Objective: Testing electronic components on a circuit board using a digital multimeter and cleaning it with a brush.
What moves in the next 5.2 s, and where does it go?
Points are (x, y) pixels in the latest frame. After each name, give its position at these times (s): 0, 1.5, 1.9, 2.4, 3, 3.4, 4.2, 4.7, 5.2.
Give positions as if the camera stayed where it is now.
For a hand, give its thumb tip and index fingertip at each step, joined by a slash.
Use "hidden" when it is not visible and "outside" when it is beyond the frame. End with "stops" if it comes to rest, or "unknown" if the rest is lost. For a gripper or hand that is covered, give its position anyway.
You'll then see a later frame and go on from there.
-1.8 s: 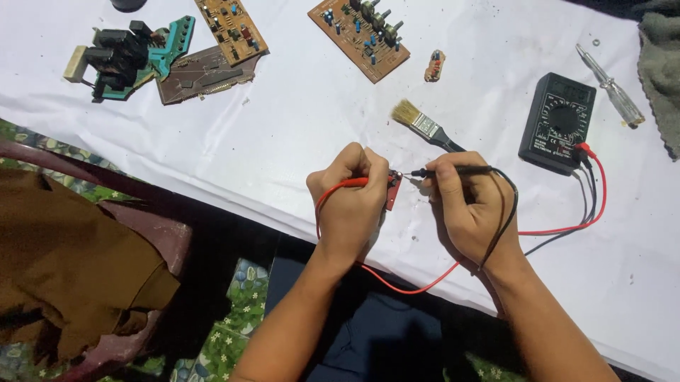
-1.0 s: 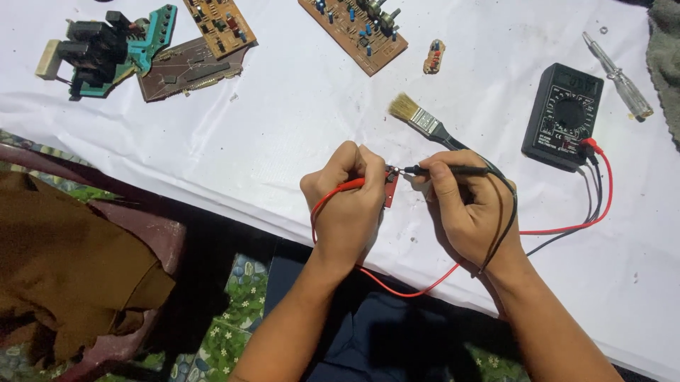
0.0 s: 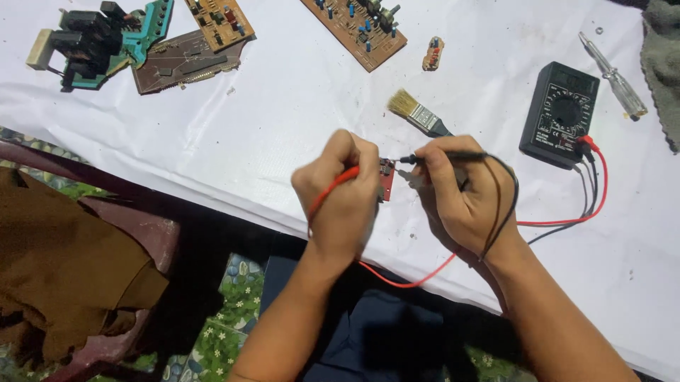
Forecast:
red multimeter probe: (350, 174) (327, 137) stops
black multimeter probe: (444, 157) (420, 128) stops
left hand: (354, 139)/(350, 180) (344, 123)/(343, 144) stops
right hand: (433, 148)/(421, 155) (411, 118)/(398, 139) stops

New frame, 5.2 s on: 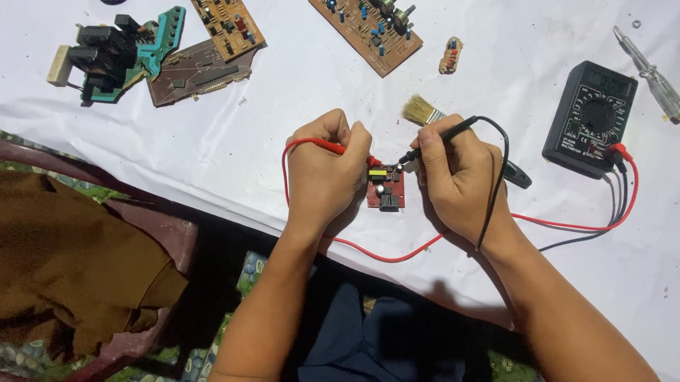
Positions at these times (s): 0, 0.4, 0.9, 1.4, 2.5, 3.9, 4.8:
left hand: (355, 130)/(355, 155) (356, 131)/(354, 156) (357, 132)/(357, 156) (357, 130)/(356, 155) (357, 130)/(355, 156) (370, 118)/(350, 160) (352, 138)/(348, 159)

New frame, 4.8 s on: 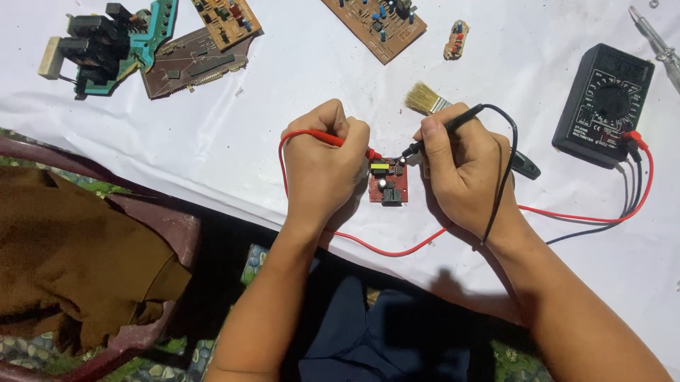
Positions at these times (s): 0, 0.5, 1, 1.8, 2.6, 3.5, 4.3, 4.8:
red multimeter probe: (335, 140) (335, 140) (336, 140) (341, 148) (368, 170) (382, 168) (354, 156) (353, 160)
black multimeter probe: (443, 129) (444, 130) (445, 129) (463, 144) (459, 148) (461, 145) (444, 157) (442, 155)
left hand: (353, 128)/(349, 151) (353, 129)/(350, 151) (354, 126)/(350, 149) (364, 126)/(337, 157) (391, 146)/(366, 171) (401, 141)/(384, 165) (392, 114)/(350, 165) (387, 119)/(349, 169)
right hand: (435, 118)/(422, 140) (436, 118)/(422, 140) (438, 118)/(423, 139) (453, 133)/(442, 151) (450, 137)/(440, 152) (449, 138)/(439, 151) (435, 149)/(425, 161) (431, 149)/(426, 158)

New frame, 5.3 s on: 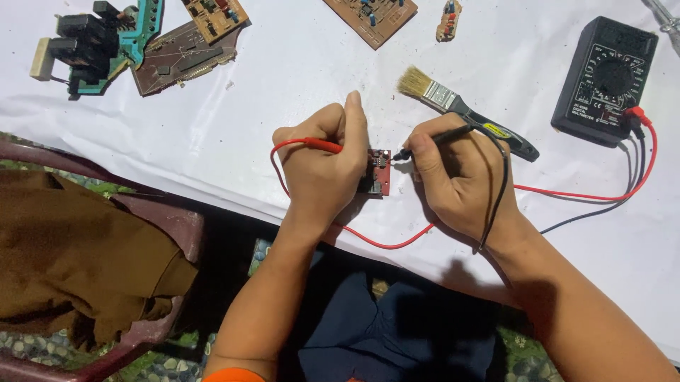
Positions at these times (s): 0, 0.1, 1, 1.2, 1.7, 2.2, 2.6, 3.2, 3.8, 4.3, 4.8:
red multimeter probe: (330, 146) (334, 147) (341, 152) (342, 151) (342, 151) (343, 151) (342, 150) (337, 149) (334, 150) (343, 149) (348, 146)
left hand: (356, 99)/(325, 157) (360, 103)/(331, 157) (366, 109)/(338, 162) (366, 108)/(338, 162) (366, 108)/(339, 161) (367, 109)/(338, 159) (366, 109)/(340, 158) (359, 104)/(335, 159) (356, 99)/(333, 159) (367, 98)/(346, 155) (366, 98)/(351, 151)

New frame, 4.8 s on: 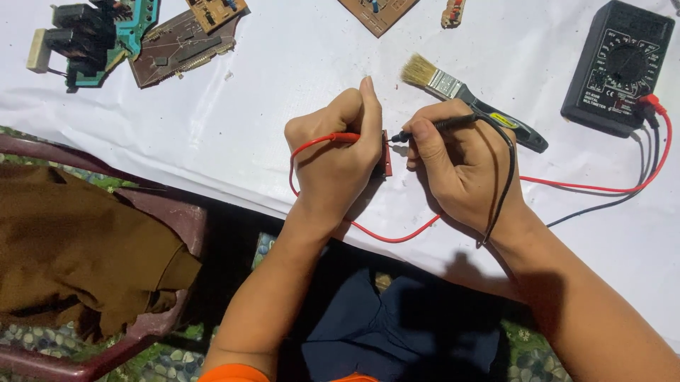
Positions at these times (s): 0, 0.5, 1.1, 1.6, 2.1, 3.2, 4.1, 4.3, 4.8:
red multimeter probe: (348, 137) (346, 131) (337, 129) (327, 132) (342, 133) stops
black multimeter probe: (433, 127) (435, 126) (426, 135) (433, 129) (439, 122) (442, 115) stops
left hand: (366, 86)/(351, 142) (357, 87)/(344, 138) (346, 100)/(336, 139) (346, 82)/(328, 142) (359, 85)/(343, 140) stops
right hand: (421, 121)/(410, 133) (422, 120)/(410, 134) (408, 134)/(401, 142) (419, 120)/(415, 137) (427, 114)/(420, 127) (428, 108)/(417, 121) stops

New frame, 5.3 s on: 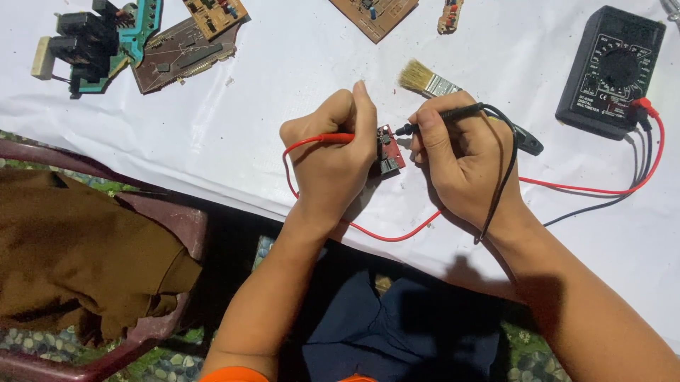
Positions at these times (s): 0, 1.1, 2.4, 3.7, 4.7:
red multimeter probe: (342, 138) (352, 106) (290, 141) (268, 143) (271, 144)
black multimeter probe: (439, 119) (442, 116) (442, 121) (431, 143) (463, 141)
small red circuit board: (388, 151) (388, 151) (388, 151) (391, 142) (400, 145)
left hand: (360, 88)/(341, 145) (382, 65)/(349, 124) (311, 99)/(288, 155) (272, 103)/(268, 159) (281, 104)/(273, 160)
right hand: (427, 113)/(417, 127) (429, 110)/(420, 124) (430, 112)/(419, 126) (394, 129)/(382, 122) (413, 132)/(411, 129)

